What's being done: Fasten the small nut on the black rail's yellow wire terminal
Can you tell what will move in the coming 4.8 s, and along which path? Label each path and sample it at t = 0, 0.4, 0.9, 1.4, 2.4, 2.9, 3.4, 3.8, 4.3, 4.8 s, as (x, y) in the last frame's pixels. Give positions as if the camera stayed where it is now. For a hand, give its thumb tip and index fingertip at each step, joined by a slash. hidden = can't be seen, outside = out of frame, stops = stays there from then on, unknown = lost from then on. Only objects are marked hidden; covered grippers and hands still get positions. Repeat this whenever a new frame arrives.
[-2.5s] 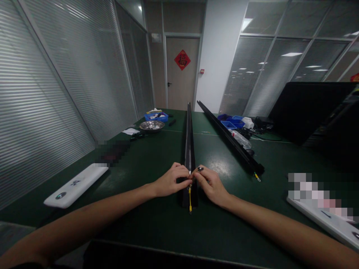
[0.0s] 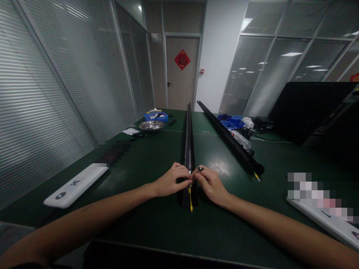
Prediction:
small metal nut: (190, 176) (190, 175) (190, 175) (190, 175) (190, 174) (189, 175) (186, 175) (184, 174) (184, 176) (183, 178)
yellow wire with ring terminal: (191, 200) (191, 200) (191, 200) (190, 199) (190, 198) (189, 198) (186, 196) (184, 194) (184, 198) (183, 197)
left hand: (141, 183)/(141, 185) (142, 184)/(140, 186) (142, 185)/(140, 186) (142, 182)/(140, 184) (141, 182)/(140, 184) (141, 182)/(139, 184) (139, 178)/(140, 181) (140, 180)/(140, 182) (140, 182)/(139, 183) (137, 171)/(139, 173)

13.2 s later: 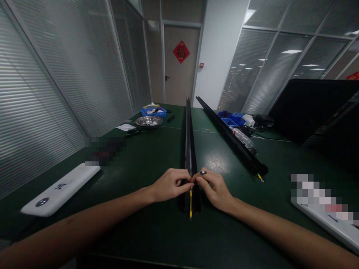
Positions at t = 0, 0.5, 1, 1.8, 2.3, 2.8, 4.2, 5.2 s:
left hand: (143, 186)/(141, 188) (143, 187)/(141, 189) (143, 186)/(141, 188) (143, 187)/(140, 189) (143, 186)/(140, 188) (142, 184)/(141, 188) (143, 185)/(139, 189) (106, 148)/(112, 144)

